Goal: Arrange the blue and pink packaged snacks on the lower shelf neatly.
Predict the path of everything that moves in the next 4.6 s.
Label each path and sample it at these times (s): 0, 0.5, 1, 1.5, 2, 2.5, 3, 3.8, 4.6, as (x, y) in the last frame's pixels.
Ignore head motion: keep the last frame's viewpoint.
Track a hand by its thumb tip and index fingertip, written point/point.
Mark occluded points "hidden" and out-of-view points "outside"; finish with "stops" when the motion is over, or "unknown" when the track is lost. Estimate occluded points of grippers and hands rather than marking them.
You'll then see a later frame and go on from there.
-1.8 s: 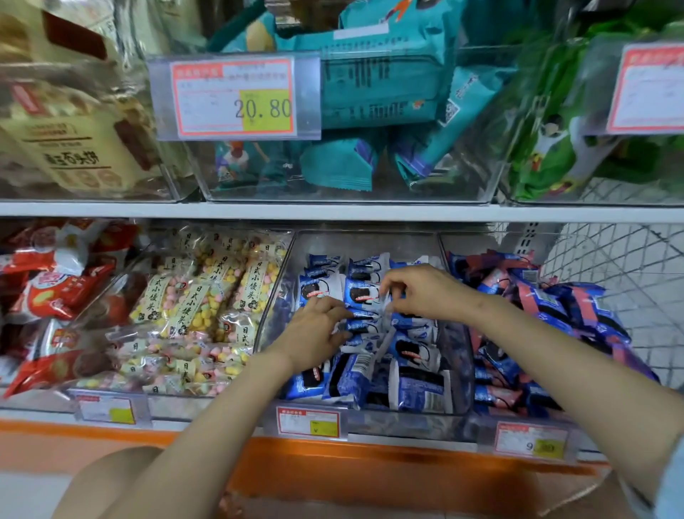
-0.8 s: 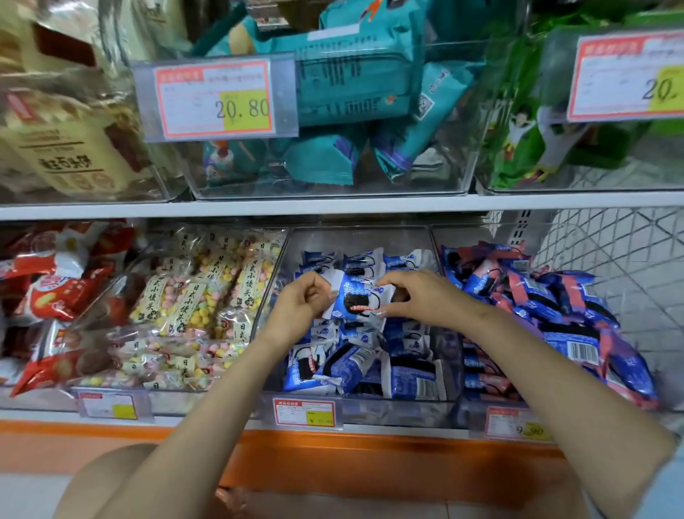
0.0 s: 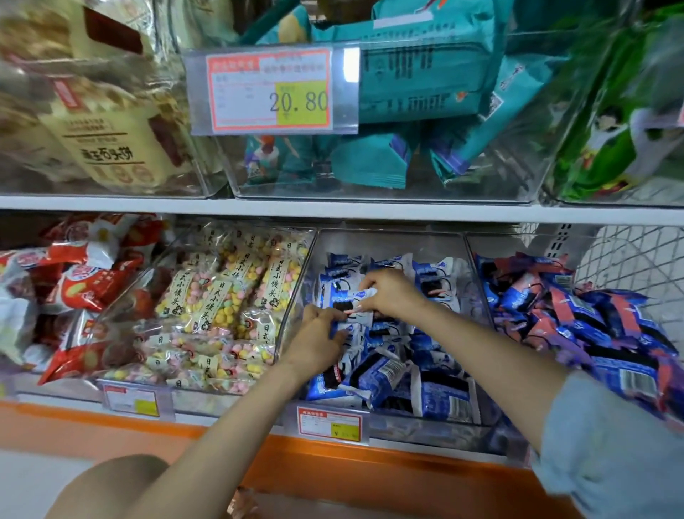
blue and white cookie packet: (376, 377) (376, 377) (376, 377) (372, 341) (378, 323) (384, 314) (386, 312) (390, 308) (394, 317)
left hand: (345, 327)/(345, 311) (347, 329)/(347, 303) (360, 335)/(364, 322) (353, 309)/(362, 312) (364, 309)/(358, 314) (356, 302)/(357, 307) (368, 313)/(372, 298) (400, 339)/(405, 315) (425, 375)/(433, 369)
right hand: (355, 307)/(360, 290) (353, 300)/(355, 281) (382, 355)/(370, 335) (383, 349)/(380, 332) (389, 312)/(395, 307) (406, 307)/(406, 302) (401, 304)/(405, 300) (462, 296)/(453, 287) (463, 310)/(452, 297)

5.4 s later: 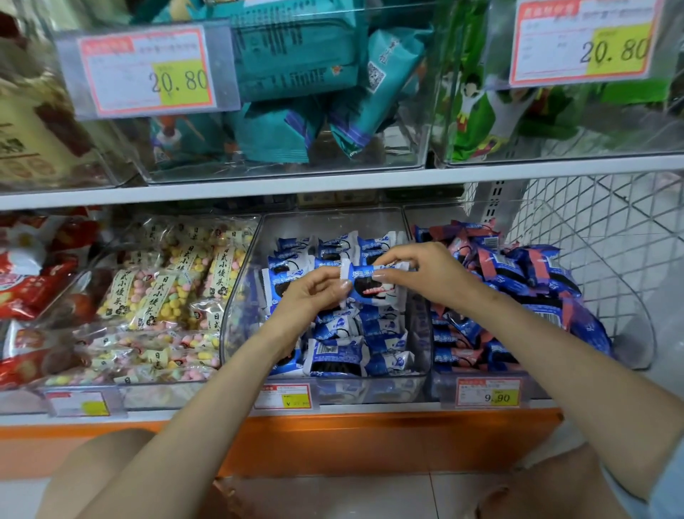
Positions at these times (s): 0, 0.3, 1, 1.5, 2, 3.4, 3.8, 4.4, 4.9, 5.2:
blue and white cookie packet: (373, 284) (369, 284) (382, 301) (382, 291) (377, 301) (377, 301) (383, 282) (381, 288) stops
left hand: (349, 284)/(351, 284) (361, 290)/(338, 292) (386, 315)/(368, 284) (384, 300)/(369, 270) (371, 281)/(361, 259) (376, 313)/(370, 287) (379, 285)/(377, 262) (369, 284)/(372, 263) (349, 327)/(346, 307) (338, 370)/(343, 336)
right hand: (373, 271)/(369, 267) (384, 261)/(377, 256) (412, 251)/(403, 243) (412, 250)/(401, 243) (413, 249)/(402, 242) (411, 248)/(401, 244) (410, 250)/(400, 245) (408, 252)/(398, 249) (396, 254)/(388, 247) (384, 264)/(378, 256)

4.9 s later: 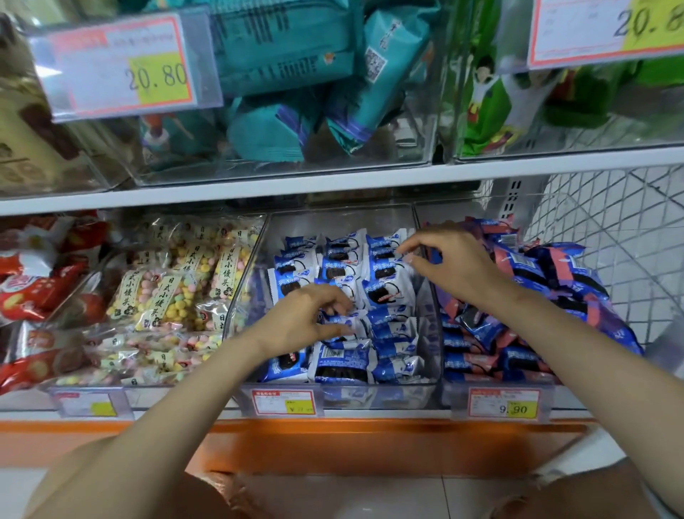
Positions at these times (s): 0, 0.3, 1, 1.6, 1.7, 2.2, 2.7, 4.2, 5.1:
blue and white cookie packet: (342, 363) (344, 363) (340, 293) (340, 281) (339, 286) (337, 286) (349, 301) (341, 302) (341, 302)
blue and white cookie packet: (287, 364) (287, 364) (287, 364) (287, 364) (287, 364) (287, 364) (287, 364) (297, 355) (287, 306)
left hand: (355, 331)/(353, 309) (343, 376)/(350, 339) (347, 314)/(338, 278) (330, 289)/(327, 276) (330, 295)/(318, 279) (333, 289)/(329, 274) (355, 296)/(356, 283) (315, 355)/(316, 317) (295, 299)/(299, 275)
right hand: (404, 254)/(397, 247) (392, 265)/(385, 257) (353, 298)/(347, 280) (376, 281)/(354, 268) (374, 265)/(356, 248) (371, 261)/(361, 242) (406, 252)/(392, 242) (378, 259)/(366, 255) (399, 258)/(386, 251)

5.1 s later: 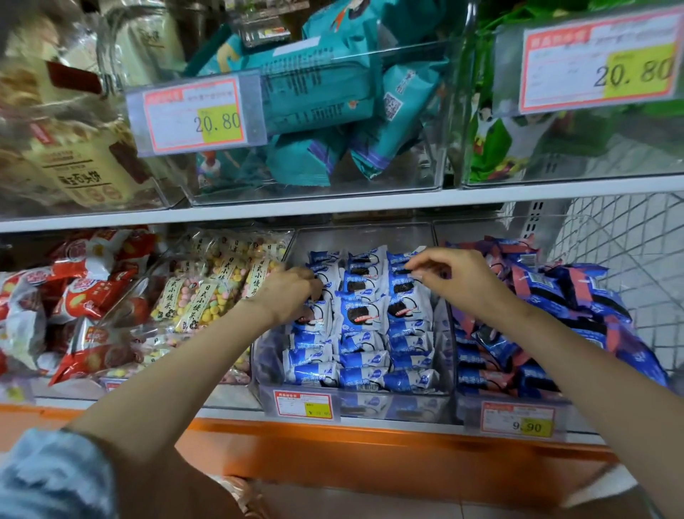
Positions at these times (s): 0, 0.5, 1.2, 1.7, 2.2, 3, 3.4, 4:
left hand: (318, 309)/(322, 287) (318, 329)/(327, 290) (316, 288)/(317, 274) (351, 322)/(361, 305) (354, 333)/(366, 310) (373, 331)/(379, 298) (407, 300)/(412, 275) (453, 255)/(453, 237)
right hand: (416, 273)/(403, 267) (402, 288)/(397, 274) (404, 297)/(411, 282) (410, 294)/(413, 288) (397, 299)/(398, 286) (474, 298)/(466, 284) (514, 296)/(507, 279) (526, 271)/(504, 245)

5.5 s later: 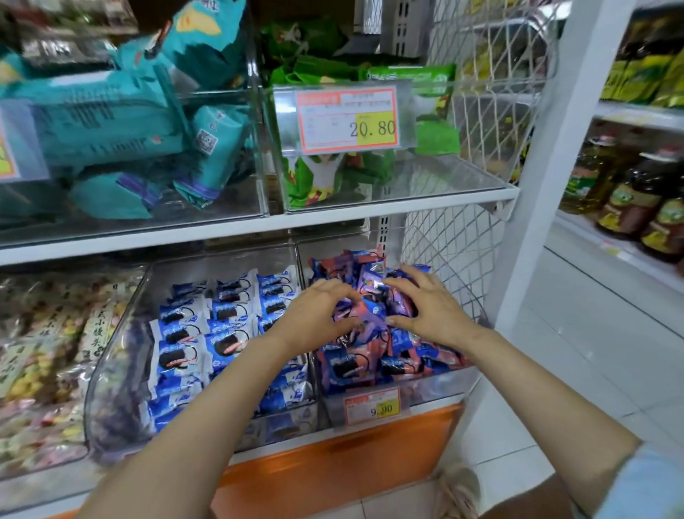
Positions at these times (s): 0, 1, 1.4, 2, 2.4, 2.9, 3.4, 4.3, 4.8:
blue and pink cookie packet: hidden hidden hidden (431, 304) (432, 301) (431, 300) (416, 309) (398, 328) (398, 328)
left hand: (364, 316)/(363, 295) (375, 338)/(380, 310) (346, 286)/(337, 252) (392, 250)/(385, 250) (414, 282)/(409, 275) (372, 303)/(383, 288) (419, 304)/(408, 295) (315, 278)/(314, 267) (303, 289)/(301, 277)
right hand: (386, 320)/(382, 278) (375, 289)/(371, 307) (376, 302)/(365, 314) (443, 244)/(424, 241) (445, 246)/(426, 245) (450, 256)/(423, 258) (458, 253)/(431, 256) (374, 272)/(369, 260) (338, 308)/(341, 291)

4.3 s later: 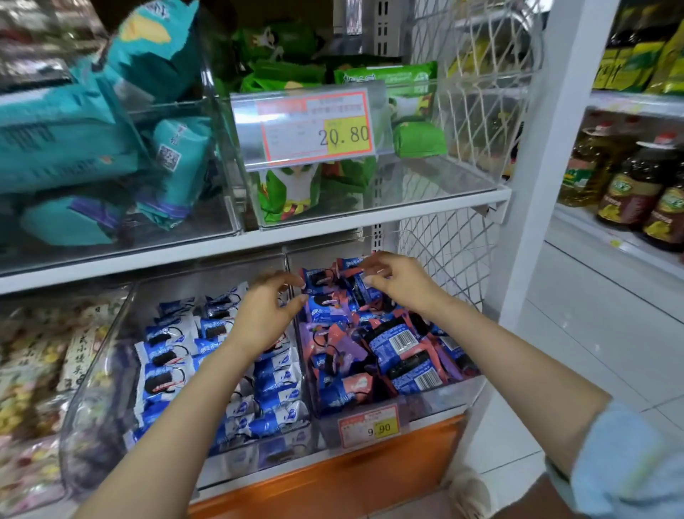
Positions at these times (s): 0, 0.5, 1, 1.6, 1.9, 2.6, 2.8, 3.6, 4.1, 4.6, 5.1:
blue and pink cookie packet: hidden hidden hidden hidden (363, 288) (363, 291) (357, 274) (365, 283) (351, 278) (371, 257) (373, 250)
left hand: (304, 291)/(303, 280) (292, 304)/(290, 290) (294, 299)/(298, 290) (299, 297)/(299, 288) (311, 300)/(312, 286) (314, 297)/(314, 288) (320, 285)/(320, 277) (351, 293)/(345, 270) (354, 292)/(343, 249) (383, 266)/(358, 246) (381, 256)/(361, 244)
right hand: (366, 281)/(360, 269) (332, 319)/(335, 301) (327, 288)/(327, 268) (333, 289)/(313, 277) (353, 273)/(335, 260) (367, 294)/(363, 277) (365, 278)/(362, 257) (383, 276)/(383, 257) (374, 277)/(379, 262) (410, 316)/(405, 310) (394, 319)/(388, 317)

